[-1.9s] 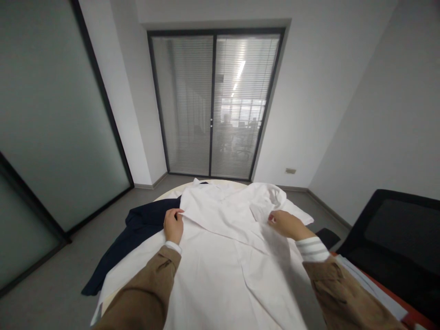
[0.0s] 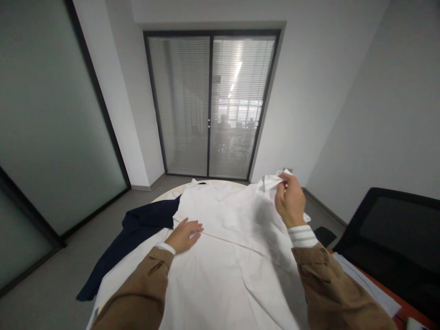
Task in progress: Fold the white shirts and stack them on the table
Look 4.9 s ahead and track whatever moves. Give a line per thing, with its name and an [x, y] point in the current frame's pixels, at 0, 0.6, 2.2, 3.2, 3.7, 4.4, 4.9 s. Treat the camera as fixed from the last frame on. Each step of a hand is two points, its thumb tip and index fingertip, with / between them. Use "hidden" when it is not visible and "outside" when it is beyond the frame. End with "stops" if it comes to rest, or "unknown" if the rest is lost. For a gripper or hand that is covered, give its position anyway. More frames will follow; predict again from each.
right hand: [281, 185]/[278, 177] [230, 235]/[216, 230] [268, 215]/[268, 204] [250, 210]/[258, 201] [243, 218]/[240, 215] [241, 224]/[244, 203] [260, 216]/[252, 214]

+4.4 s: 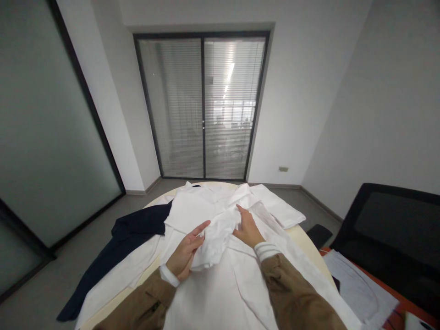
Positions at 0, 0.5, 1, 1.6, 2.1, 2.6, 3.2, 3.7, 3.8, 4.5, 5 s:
white long-sleeved shirt: [217, 255] [218, 255] [218, 254] [219, 254] [216, 247] [216, 240] [216, 243] [218, 248] [218, 251] [219, 253] [217, 249]
left hand: [208, 238]/[210, 222] [200, 237]/[201, 244] [201, 242]/[204, 235] [206, 261]/[215, 246] [204, 262]/[216, 249] [201, 262]/[216, 249] [199, 238]/[205, 238] [196, 243]/[202, 237] [197, 242]/[203, 238] [202, 244]/[207, 239] [207, 255]/[213, 252]
right hand: [235, 227]/[236, 206] [253, 218]/[245, 216] [250, 216]/[253, 206] [255, 213]/[254, 206] [250, 184]/[251, 191] [245, 180]/[244, 178] [246, 184]/[252, 186] [263, 204]/[256, 196] [263, 203]/[259, 198] [265, 199]/[268, 202] [255, 192]/[258, 196]

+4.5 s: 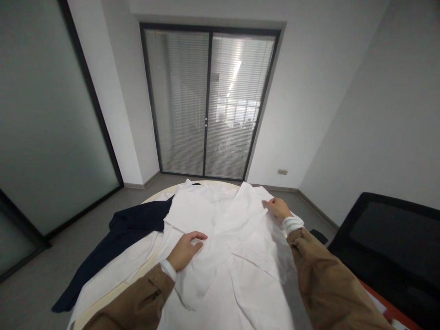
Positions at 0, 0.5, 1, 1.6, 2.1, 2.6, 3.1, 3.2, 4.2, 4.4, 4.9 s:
white long-sleeved shirt: [217, 254] [215, 250] [214, 249] [213, 252] [211, 262] [212, 263] [210, 264] [210, 264] [220, 265] [223, 266] [233, 264]
left hand: [201, 244]/[206, 240] [205, 256]/[211, 253] [200, 250]/[206, 245] [202, 257]/[203, 237] [193, 254]/[196, 238] [172, 227]/[167, 220] [169, 225]/[163, 215] [170, 225]/[165, 215] [185, 229]/[184, 216] [189, 236]/[187, 217] [219, 225]/[219, 222]
right hand: [265, 202]/[267, 205] [255, 195]/[257, 199] [257, 193]/[258, 196] [243, 198]/[244, 194] [219, 239]/[222, 226] [219, 249]/[219, 229] [217, 281]/[210, 253] [216, 281]/[211, 257] [195, 275]/[193, 245] [196, 279]/[193, 245] [225, 223]/[212, 223]

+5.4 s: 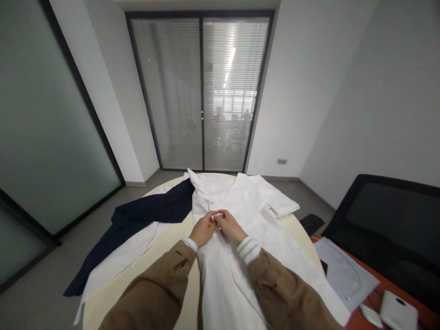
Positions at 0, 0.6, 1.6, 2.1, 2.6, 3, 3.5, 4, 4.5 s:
left hand: [216, 221]/[219, 214] [218, 238]/[228, 234] [217, 282]/[221, 234] [213, 293]/[225, 245] [213, 295]/[225, 259] [218, 277]/[218, 274] [218, 279]/[218, 275] [216, 273]/[221, 243] [213, 246]/[213, 223]
right hand: [215, 215]/[216, 213] [227, 296]/[242, 298] [222, 266]/[225, 266] [221, 306]/[246, 315] [218, 214]/[226, 221] [215, 221]/[219, 224] [218, 223]/[223, 224] [220, 222]/[222, 224] [222, 209]/[225, 205]

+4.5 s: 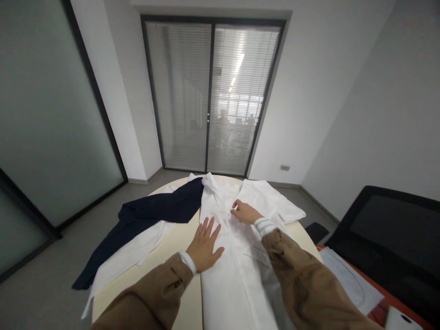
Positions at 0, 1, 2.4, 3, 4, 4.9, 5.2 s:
white long-sleeved shirt: [239, 250] [231, 228] [233, 238] [228, 228] [238, 245] [232, 249] [227, 249]
left hand: [222, 249]/[221, 226] [222, 249]/[222, 223] [221, 241]/[220, 225] [219, 242]/[218, 222] [223, 260]/[232, 241] [215, 256]/[224, 231] [215, 256]/[226, 235]

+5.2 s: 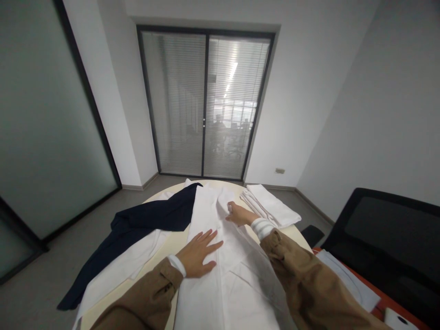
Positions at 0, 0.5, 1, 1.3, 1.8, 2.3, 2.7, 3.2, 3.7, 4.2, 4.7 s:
left hand: [212, 265]/[223, 242] [213, 256]/[223, 245] [211, 248]/[218, 251] [209, 248]/[219, 250] [211, 262]/[220, 248] [242, 305]/[259, 274] [241, 283]/[251, 271] [231, 260]/[243, 264] [237, 293]/[242, 299] [232, 296]/[236, 297] [226, 310]/[232, 307]
right hand: [227, 219]/[228, 206] [227, 231]/[226, 222] [230, 247]/[239, 249] [227, 235]/[231, 241] [231, 232]/[225, 226] [234, 242]/[226, 227] [230, 232]/[226, 219] [238, 228]/[234, 224] [227, 225]/[220, 213] [227, 208]/[225, 207] [222, 214]/[218, 210]

